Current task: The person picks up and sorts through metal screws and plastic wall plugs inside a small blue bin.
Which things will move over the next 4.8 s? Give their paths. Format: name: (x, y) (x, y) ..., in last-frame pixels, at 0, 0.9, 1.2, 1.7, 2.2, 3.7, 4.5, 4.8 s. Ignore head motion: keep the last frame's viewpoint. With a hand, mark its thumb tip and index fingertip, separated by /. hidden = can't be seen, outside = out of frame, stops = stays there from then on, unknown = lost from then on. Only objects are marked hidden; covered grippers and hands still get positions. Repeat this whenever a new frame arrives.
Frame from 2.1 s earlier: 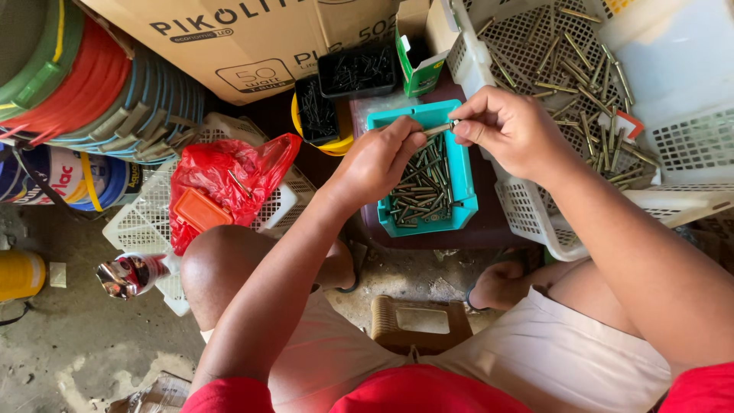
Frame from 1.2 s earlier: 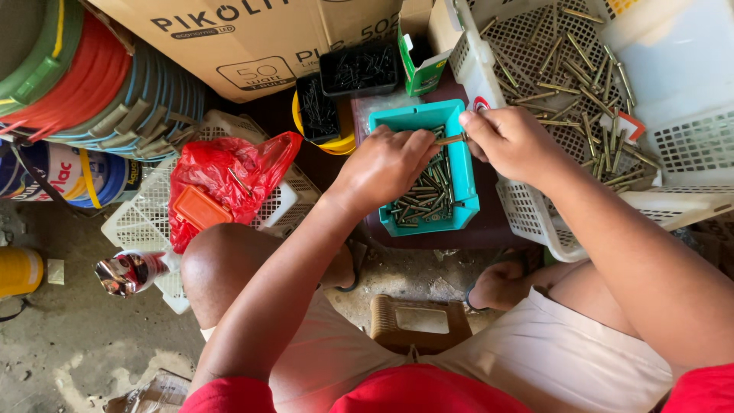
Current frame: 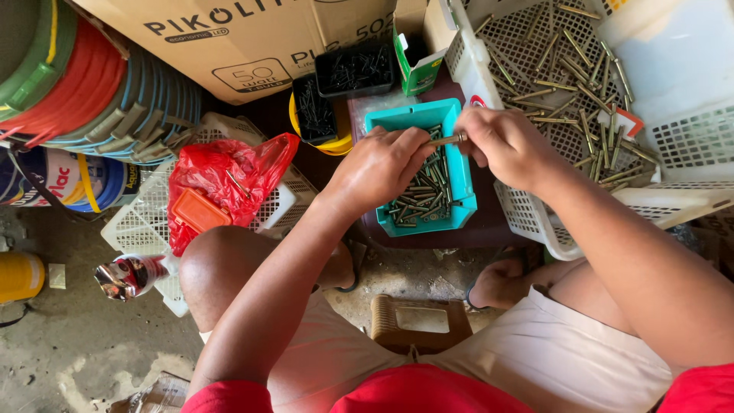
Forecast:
brass-colored anchor bolt: (445, 140) (450, 134) (456, 139) (457, 142) (456, 142) hidden hidden (416, 142)
left hand: (429, 153)/(426, 145) (434, 144)/(431, 135) (442, 149)/(440, 141) (446, 149)/(442, 142) (456, 151)/(445, 142) (404, 150)/(398, 136) (400, 149)/(398, 142) (404, 158)/(413, 143)
right hand: (465, 112)/(463, 152) (456, 141)/(463, 130) (487, 111)/(472, 142) (474, 145)/(480, 137) (479, 142)/(477, 132) (415, 226)/(422, 228) (424, 186)/(422, 183) (427, 150)/(425, 142)

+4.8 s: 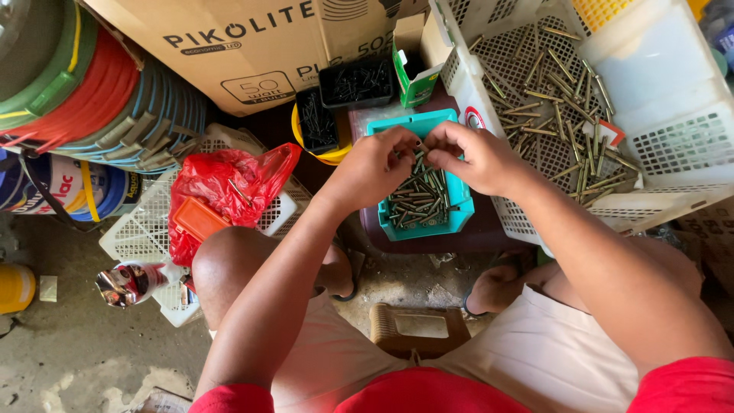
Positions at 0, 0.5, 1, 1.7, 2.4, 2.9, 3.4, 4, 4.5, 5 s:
brass-colored anchor bolt: (420, 147) (416, 145) (403, 139) (401, 140) (402, 140) (403, 141) (405, 149) (418, 152) (421, 127) (430, 135)
left hand: (408, 162)/(417, 148) (416, 151)/(418, 140) (397, 149)/(393, 142) (396, 152)/(392, 143) (397, 153)/(391, 144) (397, 153)/(394, 144) (401, 155)/(395, 155) (430, 157)/(426, 146) (410, 135)/(416, 136) (414, 139)/(423, 146)
right hand: (430, 155)/(428, 147) (429, 149)/(430, 137) (420, 162)/(420, 151) (419, 193)/(418, 189) (424, 185)/(422, 185) (411, 198)/(416, 202) (416, 173)/(413, 172) (432, 136)/(433, 144) (455, 113)/(435, 122) (406, 203)/(398, 201)

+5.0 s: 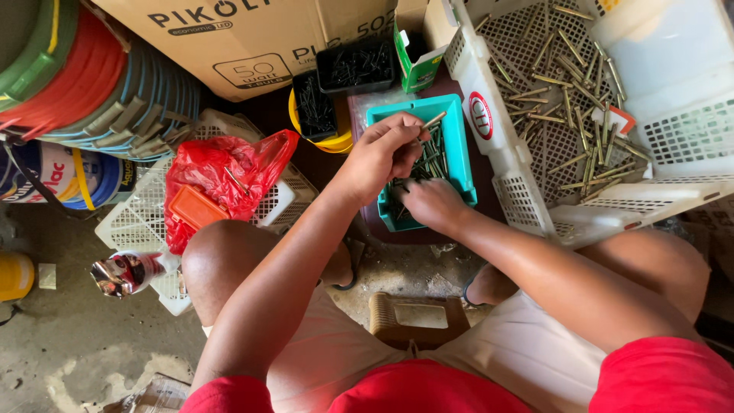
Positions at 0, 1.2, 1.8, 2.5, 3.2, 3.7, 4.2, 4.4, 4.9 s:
brass-colored anchor bolt: (431, 123) (432, 109) (431, 120) (411, 107) (414, 112) (416, 114) (418, 115) (419, 115) (415, 122)
left hand: (414, 127)/(424, 134) (401, 120)/(401, 135) (416, 125)/(420, 132) (400, 114)/(407, 122) (402, 117)/(408, 128) (404, 118)/(408, 129) (405, 122)/(409, 131) stops
right hand: (407, 193)/(398, 190) (460, 96)/(449, 89) (420, 132)/(419, 115) (423, 218)/(425, 226) (423, 225)/(428, 234) (426, 218)/(432, 226) (427, 225)/(431, 234) (428, 224)/(432, 236) (417, 154)/(413, 145)

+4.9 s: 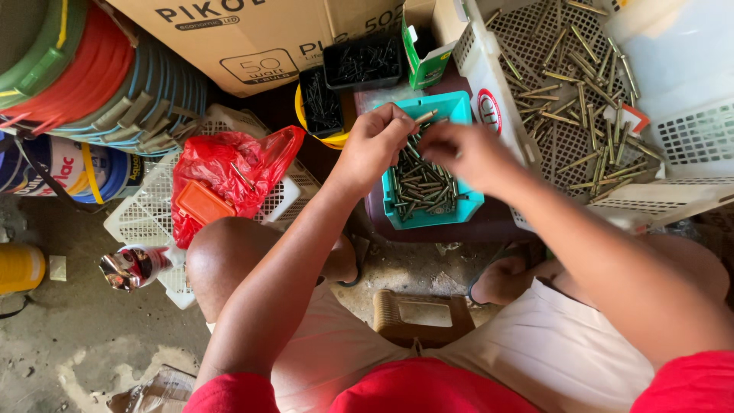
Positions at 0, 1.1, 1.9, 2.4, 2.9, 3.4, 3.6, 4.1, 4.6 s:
brass-colored anchor bolt: (422, 119) (432, 133) (433, 130) (430, 130) stops
left hand: (409, 121)/(414, 133) (420, 132)/(425, 142) (420, 134)/(426, 143) (418, 132)/(423, 141) (410, 132)/(412, 139) (412, 131)/(416, 141) stops
right hand: (424, 152)/(419, 143) (445, 124)/(442, 115) (450, 123)/(442, 115) (453, 130)/(437, 107) (415, 221)/(420, 226) (420, 217)/(427, 225) (419, 219)/(428, 223) (405, 226)/(418, 223) (407, 217)/(414, 216)

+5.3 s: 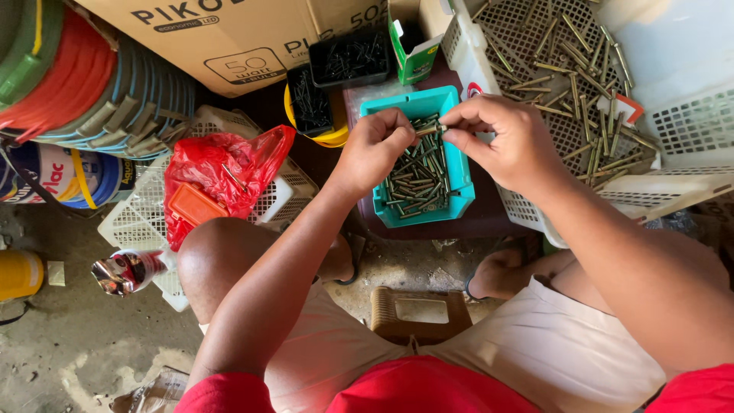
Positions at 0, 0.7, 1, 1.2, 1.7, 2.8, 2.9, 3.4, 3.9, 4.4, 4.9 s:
left hand: (412, 130)/(418, 138) (419, 144)/(417, 146) (419, 142)/(415, 142) (420, 144)/(416, 144) (421, 144)/(417, 144) (418, 139)/(419, 142) (419, 140)/(420, 143) (428, 137)/(431, 137) (438, 100)/(428, 93) (414, 114)/(412, 106) (407, 129)/(399, 125)
right hand: (449, 131)/(446, 117) (452, 118)/(456, 150) (448, 133)/(457, 160) (452, 116)/(458, 172) (450, 120)/(460, 156) (440, 141)/(450, 124) (442, 132)/(453, 122) (456, 133)/(454, 121) (577, 64)/(586, 58) (439, 156)/(437, 153) (423, 188)/(423, 190)

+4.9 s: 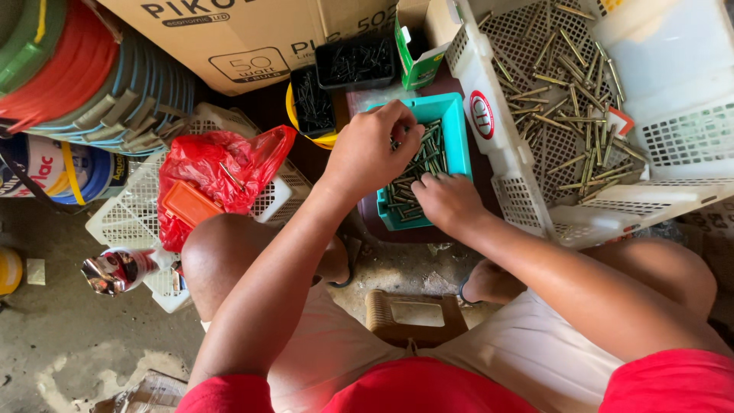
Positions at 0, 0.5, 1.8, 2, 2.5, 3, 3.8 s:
left hand: (418, 132)/(410, 128) (409, 131)/(402, 126) (393, 134)/(389, 138) (392, 118)/(390, 120) (430, 126)/(421, 122) (382, 89)/(392, 91) (400, 106)/(414, 112)
right hand: (425, 191)/(425, 194) (437, 148)/(439, 156) (454, 154)/(460, 147) (456, 148)/(460, 141) (427, 150)/(430, 141) (417, 175)/(417, 178) (432, 222)/(437, 225)

